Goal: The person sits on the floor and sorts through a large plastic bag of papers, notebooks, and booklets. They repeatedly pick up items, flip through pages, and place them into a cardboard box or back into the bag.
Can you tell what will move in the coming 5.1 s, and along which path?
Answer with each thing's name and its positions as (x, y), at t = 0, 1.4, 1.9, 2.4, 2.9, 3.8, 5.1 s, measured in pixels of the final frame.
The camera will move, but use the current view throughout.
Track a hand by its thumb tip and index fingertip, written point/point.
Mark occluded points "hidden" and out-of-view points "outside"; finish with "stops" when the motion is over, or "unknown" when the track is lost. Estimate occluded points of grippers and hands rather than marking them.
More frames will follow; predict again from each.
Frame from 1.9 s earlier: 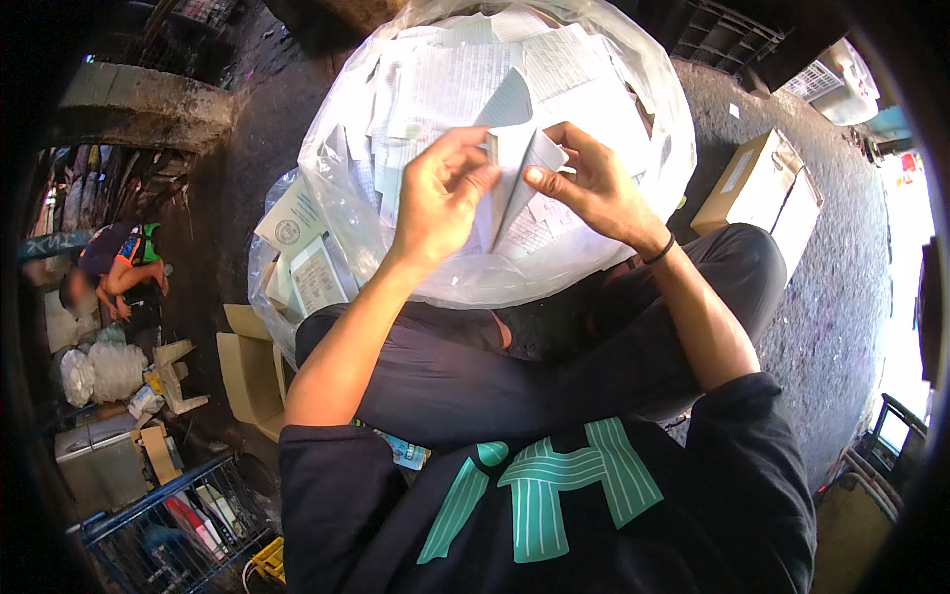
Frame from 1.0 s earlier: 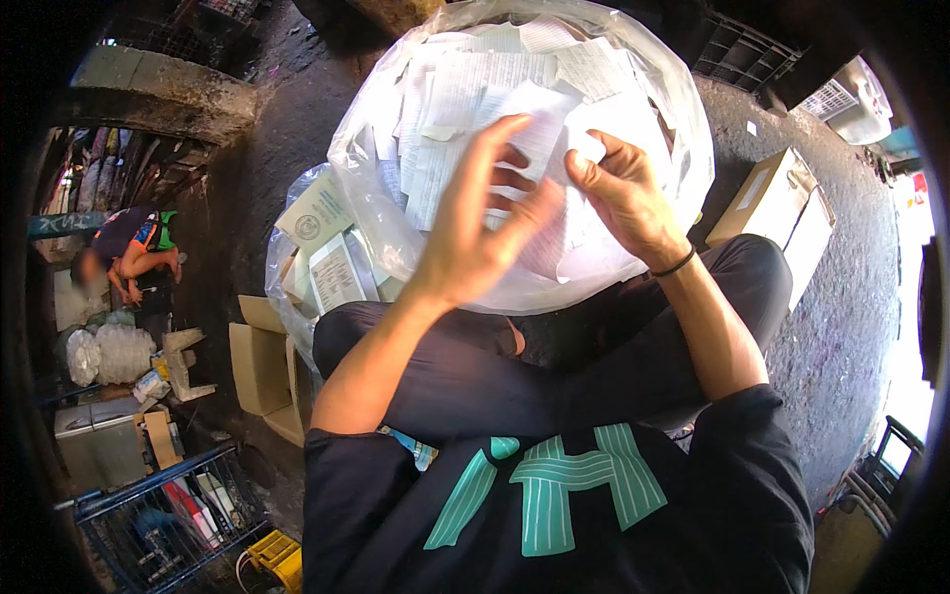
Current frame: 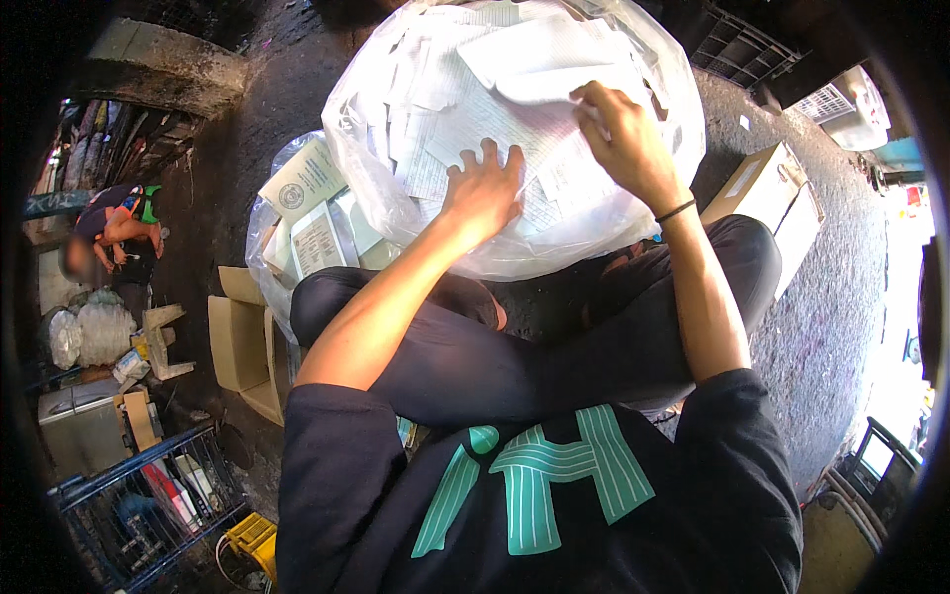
bundle of lined notebook pages: (546, 62) (557, 133) (533, 129) (531, 151) (537, 161) (599, 128) (506, 138)
left hand: (511, 197)/(509, 157) (523, 145)/(492, 107) (532, 169)/(529, 145) (502, 143)/(533, 136) (530, 155)/(537, 127) (472, 125)/(446, 89) (526, 187)/(499, 163)
right hand: (583, 117)/(586, 101) (577, 127)/(572, 118) (548, 151)/(525, 161) (545, 141)/(524, 148) (534, 132)/(529, 154) (675, 88)/(626, 73) (516, 155)/(511, 154)

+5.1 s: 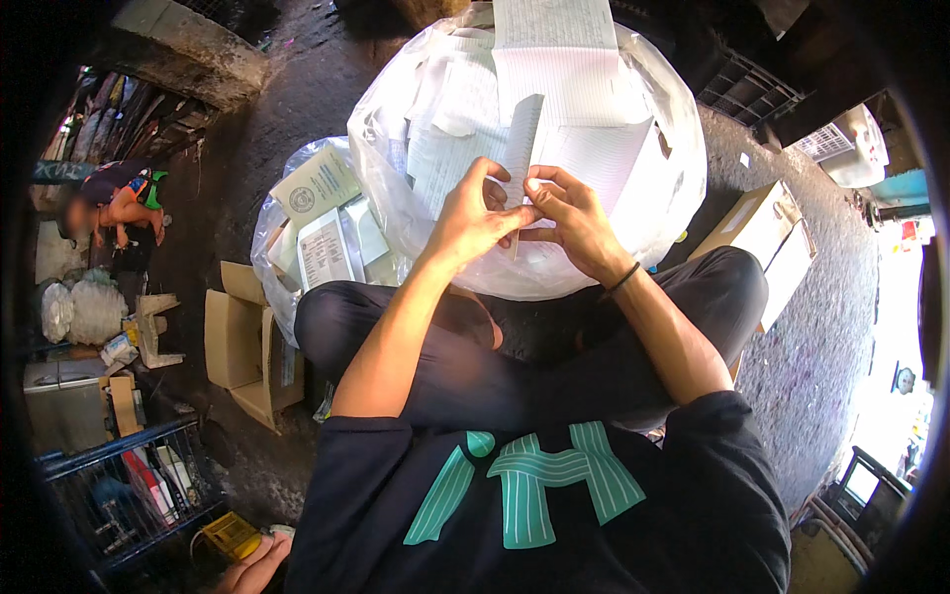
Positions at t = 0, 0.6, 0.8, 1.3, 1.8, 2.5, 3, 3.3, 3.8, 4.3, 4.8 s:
bundle of lined notebook pages: (522, 163) (540, 168) (629, 140) (622, 142) (525, 144) (521, 181) (566, 105) (514, 115) (573, 146) (565, 156) (573, 152)
left hand: (537, 212)/(513, 187) (431, 166)/(414, 140) (460, 172)/(446, 156) (545, 215)/(512, 184) (496, 190)/(496, 182) (499, 205)/(494, 186) (394, 178)/(388, 160) (487, 179)/(460, 143) (505, 194)/(450, 165) (519, 191)/(510, 177) (506, 190)/(505, 183)
right hand: (531, 181)/(525, 180) (629, 125)/(605, 126) (717, 117)/(689, 93) (643, 123)/(647, 114) (519, 187)/(510, 175) (529, 186)/(520, 187) (626, 115)/(613, 120) (531, 158)/(494, 171) (619, 160)/(612, 115) (583, 195)/(564, 160) (598, 181)/(587, 152)

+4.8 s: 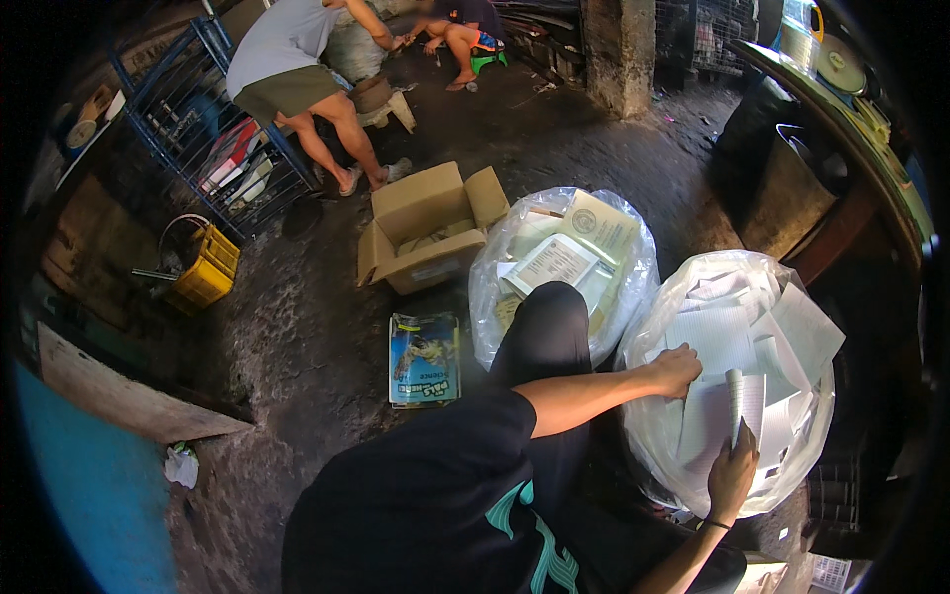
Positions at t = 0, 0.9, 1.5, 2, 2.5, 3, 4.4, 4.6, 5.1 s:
bundle of lined notebook pages: (739, 413) (800, 423) (789, 422) (815, 432) (770, 402) hidden hidden hidden hidden
loose white lined sheet: (710, 342) (706, 341) (705, 338) (761, 264) (723, 223) (736, 371) (725, 387) stops
left hand: (680, 385)/(684, 381) (673, 380)/(674, 375) (678, 358)/(678, 356) (757, 228)/(764, 225) (709, 141)/(707, 141) (709, 412)/(719, 413) (694, 385)/(700, 383) (754, 361)/(761, 353) (761, 414)/(771, 413)
right hand: (730, 443)/(744, 422) (811, 464)/(817, 457) (810, 467)/(818, 458) (808, 471)/(820, 464) (724, 421)/(743, 405) (629, 434)/(653, 412) (813, 456)/(825, 471) (841, 402)/(844, 422) (835, 375)/(838, 379)

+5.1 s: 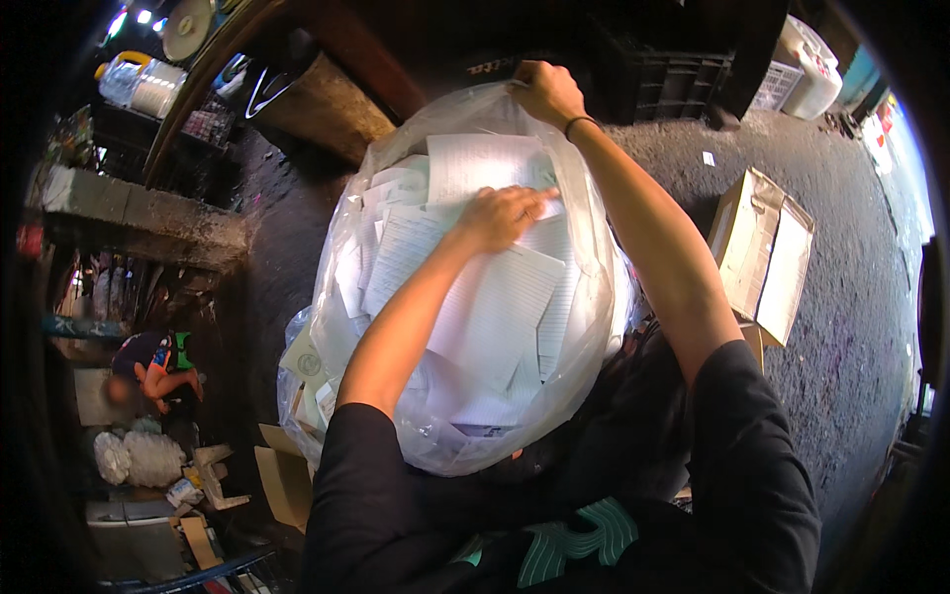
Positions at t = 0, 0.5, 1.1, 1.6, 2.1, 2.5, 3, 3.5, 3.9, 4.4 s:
tan booklet with round seal: hidden (705, 432) (705, 432) (693, 434) (705, 455) (768, 515) (468, 417) (385, 280) (454, 344) (444, 358)
small dark pliers: hidden (721, 411) (722, 410) (712, 391) (717, 403) hidden hidden hidden hidden hidden
left hand: (533, 207)/(538, 186) (390, 265)/(398, 236) (294, 337)/(292, 314) (295, 343)/(289, 320) (282, 340)/(276, 319) (448, 382)/(469, 364) (405, 355)/(271, 314) (426, 333)/(416, 297) (445, 384)/(454, 332) (446, 347)/(442, 295)

